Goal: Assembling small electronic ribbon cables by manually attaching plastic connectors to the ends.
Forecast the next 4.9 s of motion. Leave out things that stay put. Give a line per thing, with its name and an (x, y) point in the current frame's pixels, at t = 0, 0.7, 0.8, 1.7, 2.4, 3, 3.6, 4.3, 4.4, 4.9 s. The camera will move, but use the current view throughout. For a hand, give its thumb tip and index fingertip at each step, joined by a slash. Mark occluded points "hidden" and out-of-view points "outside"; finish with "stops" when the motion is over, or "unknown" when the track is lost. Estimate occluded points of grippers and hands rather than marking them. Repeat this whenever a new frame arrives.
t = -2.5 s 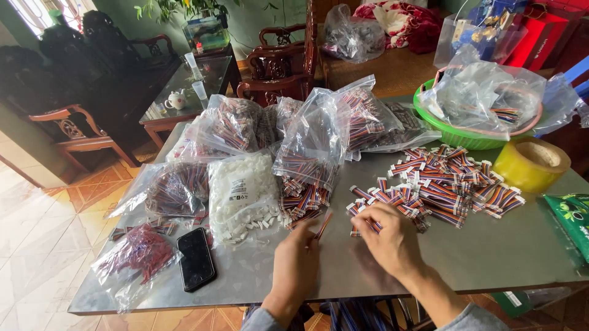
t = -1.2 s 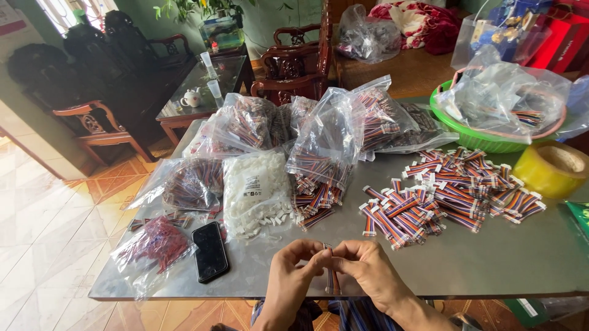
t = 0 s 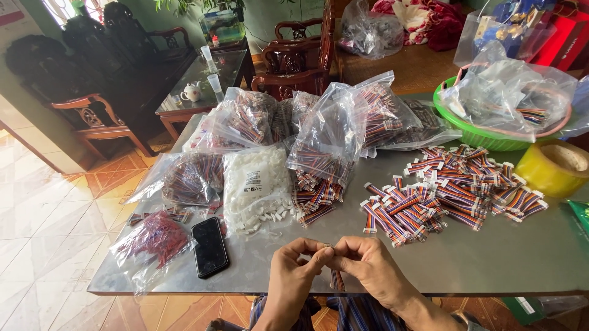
multicolored ribbon cable: (336, 274) (345, 279) (335, 266) (343, 235) (335, 245) stops
left hand: (332, 249)/(330, 253) (340, 253)/(333, 258) (331, 246)/(328, 252) (279, 215)/(279, 217) (322, 239)/(327, 232) (326, 244)/(332, 239) stops
right hand: (324, 258)/(326, 266) (328, 260)/(333, 269) (326, 257)/(339, 270) (344, 239)/(351, 249) (338, 247)/(335, 251) (339, 248)/(345, 261) (345, 252)/(353, 264) (336, 251)/(337, 257) (337, 249)/(337, 256) (337, 247)/(337, 252)

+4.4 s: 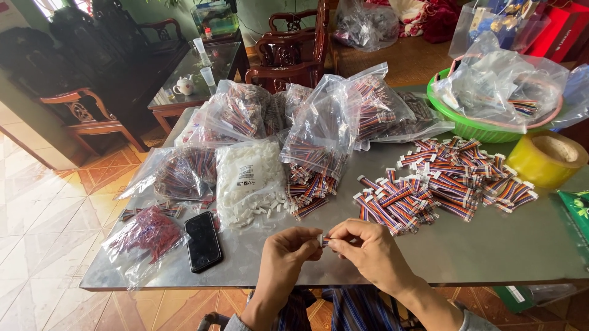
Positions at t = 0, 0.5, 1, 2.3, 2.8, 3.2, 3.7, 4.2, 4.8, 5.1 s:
multicolored ribbon cable: (329, 241) (330, 241) (331, 241) (330, 241) (349, 226) (376, 208) hidden hidden hidden hidden
white plastic connector: (321, 241) (324, 241) (323, 240) (321, 236) (338, 220) hidden hidden hidden hidden hidden
multicolored ribbon cable: hidden hidden hidden hidden hidden hidden (329, 216) (329, 243) (327, 261) (335, 264)
left hand: (319, 240)/(323, 234) (320, 240)/(327, 235) (319, 240)/(325, 233) (318, 232)/(321, 246) (324, 230)/(324, 223) (296, 215)/(301, 219) (327, 236)/(314, 213) (327, 257)/(319, 231) (323, 239)/(320, 239) (326, 237)/(326, 245)
right hand: (330, 242)/(329, 249) (330, 241)/(330, 245) (326, 246)/(329, 253) (320, 247)/(325, 252) (341, 227)/(341, 233) (360, 213)/(366, 207) (320, 235)/(320, 236) (323, 237)/(324, 239) (318, 247)/(325, 259) (320, 250)/(331, 261)

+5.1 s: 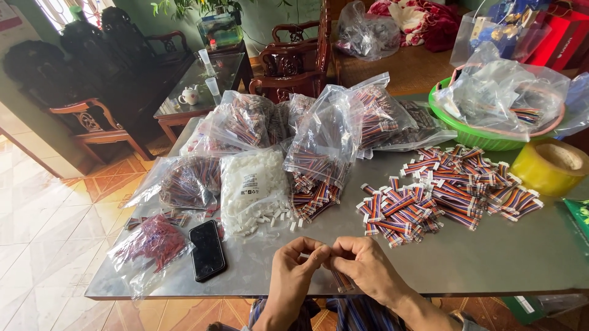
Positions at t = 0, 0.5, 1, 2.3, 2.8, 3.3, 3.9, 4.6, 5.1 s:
multicolored ribbon cable: (339, 275) (335, 233) (338, 236) (333, 247) (335, 252) (334, 251) (332, 252) stops
white plastic connector: (293, 226) (293, 226) hidden (324, 244) (327, 250) (326, 250) stops
left hand: (329, 247)/(330, 255) (297, 228)/(289, 224) (304, 239)/(296, 243) (320, 243)/(325, 238) (323, 252)/(329, 242) (323, 250)/(326, 243) (323, 253)/(327, 245) (319, 247)/(325, 255) (325, 252)/(328, 262)
right hand: (324, 260)/(335, 271) (337, 239)/(335, 243) (339, 239)/(344, 251) (335, 250)/(337, 256) (337, 251)/(337, 262) (334, 250)/(335, 261) (331, 254)/(333, 263) (326, 256)/(325, 260) (328, 257)/(329, 266)

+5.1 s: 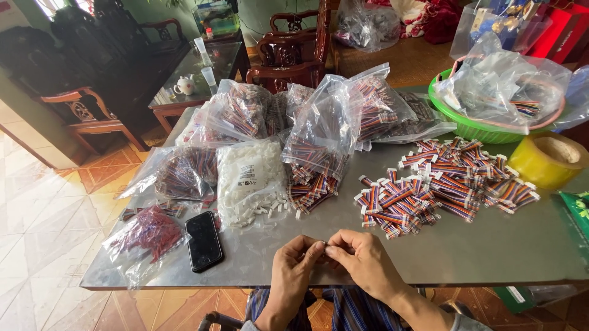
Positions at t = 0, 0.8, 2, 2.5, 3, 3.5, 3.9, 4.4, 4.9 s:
multicolored ribbon cable: (327, 245) (324, 246) (330, 247) (335, 254) (343, 266) (339, 254) (338, 251) (334, 248) (388, 199)
white plastic connector: (320, 243) (318, 242) (325, 240) (328, 246) (330, 248) (333, 248) (332, 245) (326, 238) hidden
left hand: (323, 244)/(325, 253) (314, 236)/(316, 250) (321, 238)/(324, 235) (328, 253)/(333, 244) (332, 254)/(335, 247) (330, 246)/(332, 256) (329, 246)/(329, 257) (323, 238)/(325, 250) (315, 213)/(302, 191)
right hand: (326, 249)/(327, 258) (318, 250)/(320, 258) (328, 253)/(335, 265) (332, 257)/(343, 272) (334, 261)/(330, 263) (338, 259)/(340, 270) (335, 256)/(337, 265) (331, 256)/(338, 267) (376, 213)/(388, 191)

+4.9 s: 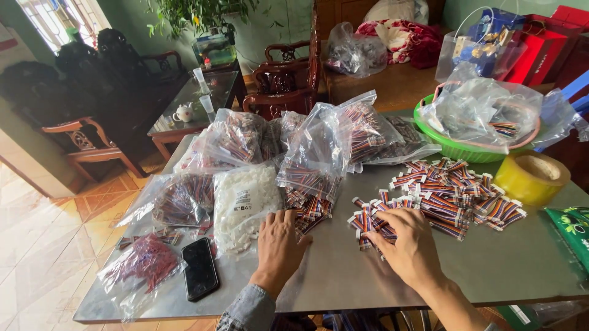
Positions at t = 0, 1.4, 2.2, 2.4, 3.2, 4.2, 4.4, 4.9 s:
multicolored ribbon cable: hidden (321, 229) (323, 247) (325, 258) (325, 288) (316, 274) (324, 263) (328, 258)
left hand: (309, 237)/(296, 216) (317, 247)/(306, 244) (322, 272)/(326, 278) (323, 280)/(327, 286) (321, 267)/(316, 273) (309, 270)/(309, 279) (305, 265)/(298, 248) (303, 262)/(301, 261)
right hand: (368, 236)/(378, 214) (347, 241)/(356, 248) (318, 268)/(318, 269) (319, 267)/(321, 267) (313, 277)/(316, 283) (313, 277)/(310, 283) (324, 267)/(325, 275) (329, 259)/(333, 268)

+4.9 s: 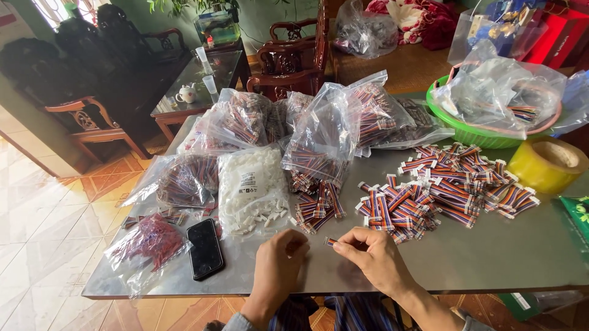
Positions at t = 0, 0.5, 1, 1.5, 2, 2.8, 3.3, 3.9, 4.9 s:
multicolored ribbon cable: (334, 243) (327, 247) (330, 249) (331, 252) (333, 253) (331, 254) (329, 254) stops
white plastic connector: (308, 240) (318, 243) (321, 246) (324, 251) (324, 253) (323, 255) (322, 253) (319, 250) hidden
left hand: (308, 246)/(306, 245) (314, 242)/(319, 236) (318, 244)/(323, 239) (321, 248)/(327, 243) (322, 255)/(326, 246) (323, 255)/(327, 248) (320, 252)/(327, 246) (316, 244)/(324, 254) (317, 244)/(321, 258)
right hand: (335, 244)/(338, 253) (330, 250)/(328, 256) (333, 251)/(331, 257) (333, 252)/(336, 266) (337, 254)/(343, 268) (328, 259)/(333, 269) (327, 259)/(330, 265) (323, 257)/(324, 263) (321, 260)/(324, 266)

